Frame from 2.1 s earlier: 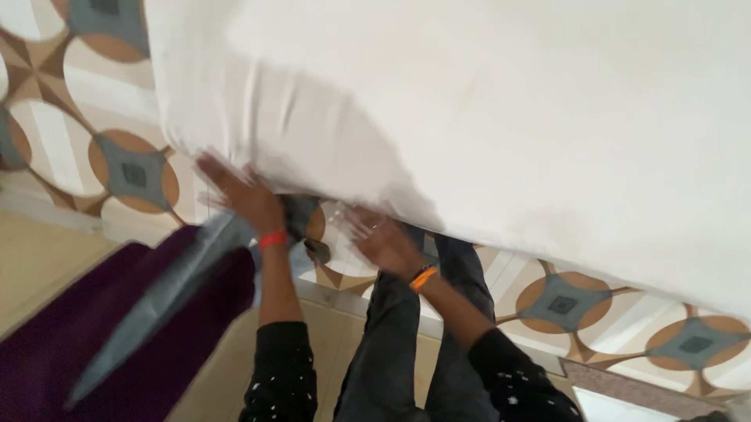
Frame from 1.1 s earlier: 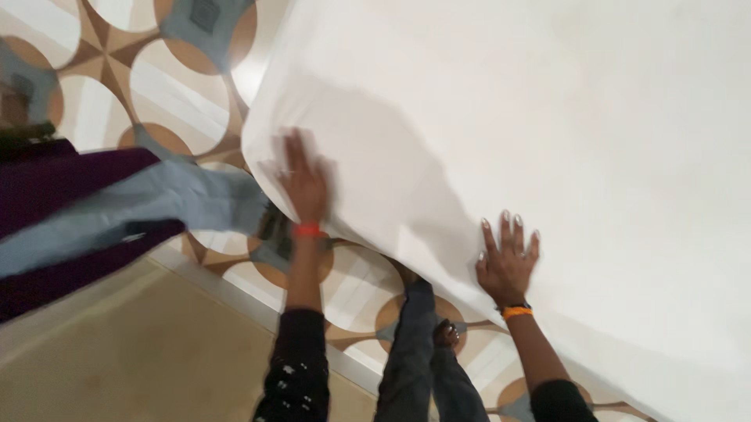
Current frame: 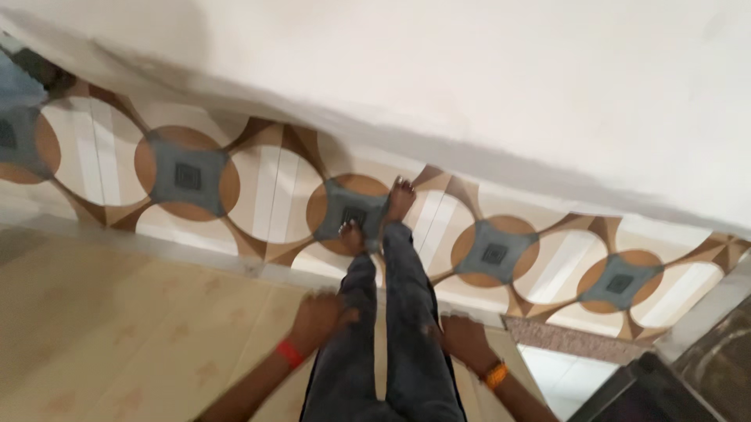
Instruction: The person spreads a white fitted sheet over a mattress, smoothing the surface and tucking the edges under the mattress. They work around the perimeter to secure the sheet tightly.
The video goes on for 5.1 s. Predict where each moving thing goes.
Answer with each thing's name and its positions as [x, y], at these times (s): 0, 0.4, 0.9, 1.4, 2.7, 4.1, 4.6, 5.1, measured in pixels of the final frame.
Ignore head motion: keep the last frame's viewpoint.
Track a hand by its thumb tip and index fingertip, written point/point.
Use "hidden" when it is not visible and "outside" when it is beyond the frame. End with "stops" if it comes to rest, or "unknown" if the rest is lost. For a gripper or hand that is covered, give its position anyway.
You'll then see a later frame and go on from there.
white bed sheet: [446, 82] [446, 82] [446, 82] [536, 74] [517, 55] [516, 92] [505, 83] [510, 90]
left hand: [358, 309]/[339, 299] [386, 230]/[381, 214] outside [404, 120]/[419, 95] [478, 66]/[486, 52] [386, 108]/[400, 83] [383, 89]/[399, 58] [360, 95]/[372, 65]
right hand: [429, 319]/[444, 310] [408, 244]/[420, 224] [533, 37]/outside [484, 145]/[499, 116] [486, 83]/[499, 64] [448, 140]/[442, 110] [408, 107]/[417, 66] [424, 129]/[416, 93]

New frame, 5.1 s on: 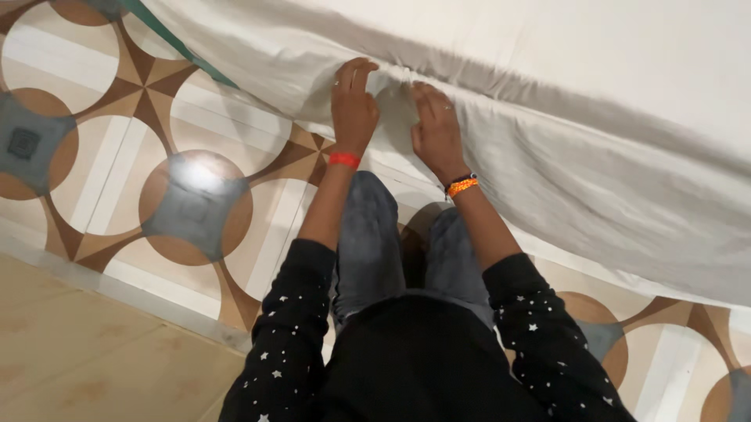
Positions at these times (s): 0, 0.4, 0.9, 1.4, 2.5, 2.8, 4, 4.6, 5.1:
white bed sheet: [493, 105] [506, 95] [505, 1] outside [497, 101] [499, 96] [494, 78] [493, 102] [510, 106]
left hand: [365, 98]/[375, 69] [365, 122]/[371, 82] [380, 117]/[384, 87] [369, 105]/[373, 67] [335, 137]/[335, 96] [352, 136]/[351, 97] [335, 131]/[338, 99] [331, 106]/[334, 84] [298, 132]/[302, 99]
right hand: [420, 125]/[412, 88] [404, 119]/[394, 80] [393, 120]/[401, 91] [403, 125]/[398, 86] [365, 142]/[359, 102] [360, 142]/[363, 102] [356, 137]/[350, 95] [349, 127]/[339, 83] [336, 137]/[329, 102]

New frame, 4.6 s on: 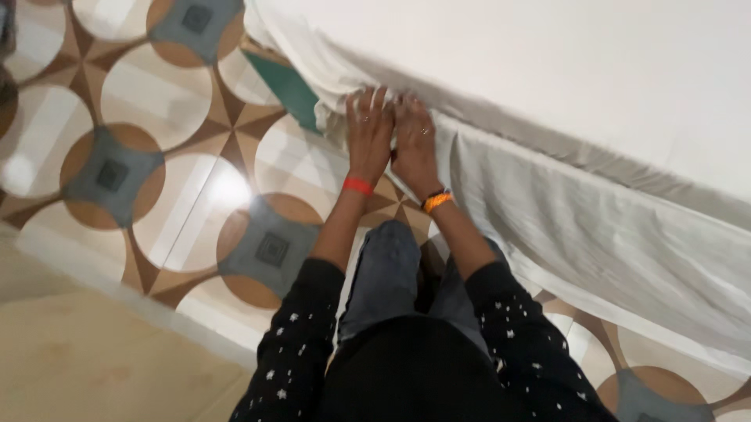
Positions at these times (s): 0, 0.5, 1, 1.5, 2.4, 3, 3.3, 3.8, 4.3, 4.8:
white bed sheet: [552, 129] [570, 133] [532, 108] [568, 114] [567, 90] [550, 78] [577, 65] [606, 86] [589, 100] [591, 97]
left hand: [385, 126]/[391, 105] [352, 149]/[360, 118] [378, 122]/[374, 108] [337, 127]/[343, 98] [340, 111]/[345, 100] [288, 92]/[281, 96] [286, 102]/[276, 94] [288, 105]/[283, 101] [358, 90]/[367, 49] [359, 41]/[352, 23]
right hand: [401, 147]/[397, 104] [389, 156]/[386, 122] [378, 148]/[382, 115] [373, 147]/[364, 111] [371, 149]/[357, 110] [371, 162]/[360, 121] [383, 172]/[367, 140] [395, 178]/[380, 155] [392, 125]/[423, 119] [455, 114]/[466, 108]

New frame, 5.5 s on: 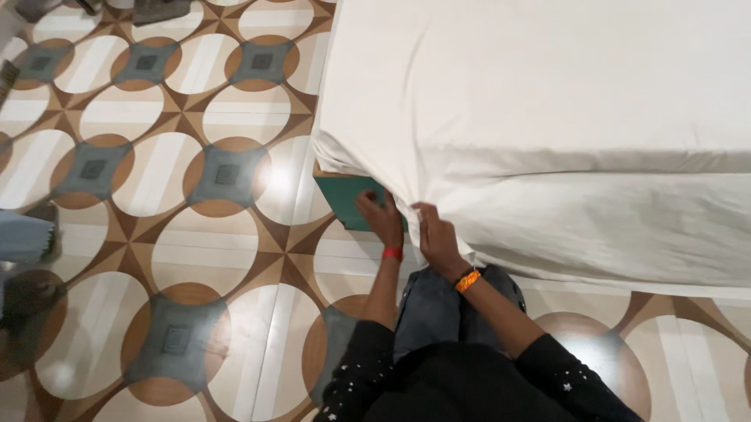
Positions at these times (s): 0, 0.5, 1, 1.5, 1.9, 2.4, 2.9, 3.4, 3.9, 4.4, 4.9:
white bed sheet: [540, 135] [527, 140] [517, 171] [560, 189] [578, 183] [575, 179] [547, 176] [555, 211] [540, 202] [546, 207] [545, 194]
left hand: [388, 193]/[379, 186] [339, 185]/[349, 178] [300, 267]/[305, 257] [404, 192]/[392, 174] [359, 158]/[352, 165] [347, 167]/[343, 172] [492, 146]/[490, 121] [340, 173]/[318, 176] [363, 238]/[348, 204] [380, 222]/[373, 210] [390, 197]/[378, 197]
right hand: [421, 215]/[416, 206] [395, 243]/[400, 218] [431, 288]/[421, 271] [473, 212]/[474, 191] [471, 207]/[473, 193] [483, 210]/[477, 197] [510, 130]/[520, 103] [415, 205]/[428, 173] [443, 226]/[425, 201] [436, 233]/[422, 213] [424, 228]/[422, 199]

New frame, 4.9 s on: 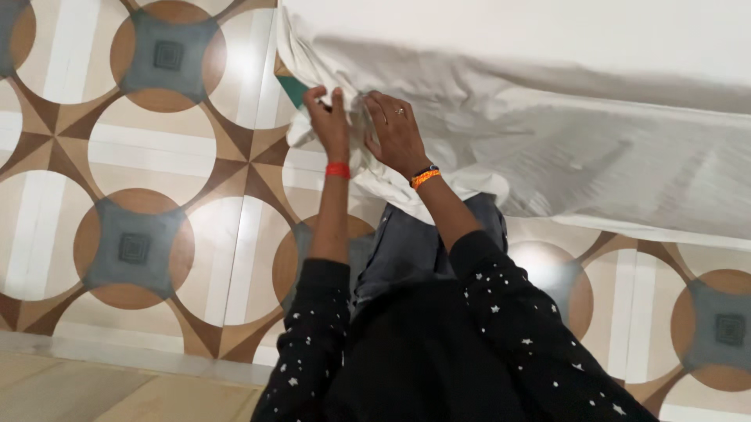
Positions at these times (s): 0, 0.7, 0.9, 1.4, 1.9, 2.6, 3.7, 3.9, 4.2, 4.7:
white bed sheet: [516, 111] [526, 86] [535, 83] [589, 92] [603, 57] [558, 64] [549, 102] [553, 88] [553, 62] [544, 60]
left hand: [337, 90]/[324, 87] [332, 66]/[339, 43] [330, 64]/[336, 52] [360, 81]/[360, 79] [374, 90]/[375, 94] [367, 106]/[373, 80] [380, 119]/[379, 85] [368, 133]/[369, 95] [370, 115]/[376, 84] [385, 115]/[386, 106]
right hand: [367, 135]/[366, 100] [389, 98]/[390, 77] [399, 105]/[386, 87] [390, 116]/[391, 82] [378, 112]/[386, 89] [393, 109]/[382, 87] [393, 113]/[387, 84] [402, 128]/[391, 99] [397, 125]/[391, 90] [391, 114]/[391, 107]

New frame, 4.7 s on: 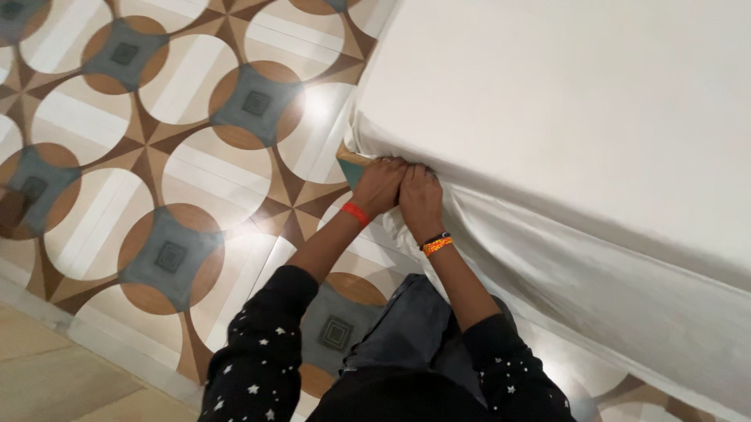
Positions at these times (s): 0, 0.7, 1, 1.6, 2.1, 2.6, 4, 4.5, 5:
white bed sheet: [569, 170] [588, 179] [594, 163] [579, 208] [570, 208] [560, 183] [552, 204] [562, 202] [550, 206]
left hand: [402, 182]/[405, 173] [384, 199]/[396, 177] [384, 187]/[392, 178] [392, 181]/[398, 168] [383, 192]/[395, 171] [398, 195]/[405, 182] [369, 159]/[362, 159] [356, 151]/[358, 152] [365, 190]/[377, 183]
right hand: [408, 182]/[410, 175] [420, 202]/[413, 177] [403, 202]/[404, 182] [412, 197]/[410, 177] [419, 203]/[415, 178] [414, 200]/[412, 182] [422, 195]/[420, 182] [401, 205]/[394, 176] [383, 209]/[382, 189]

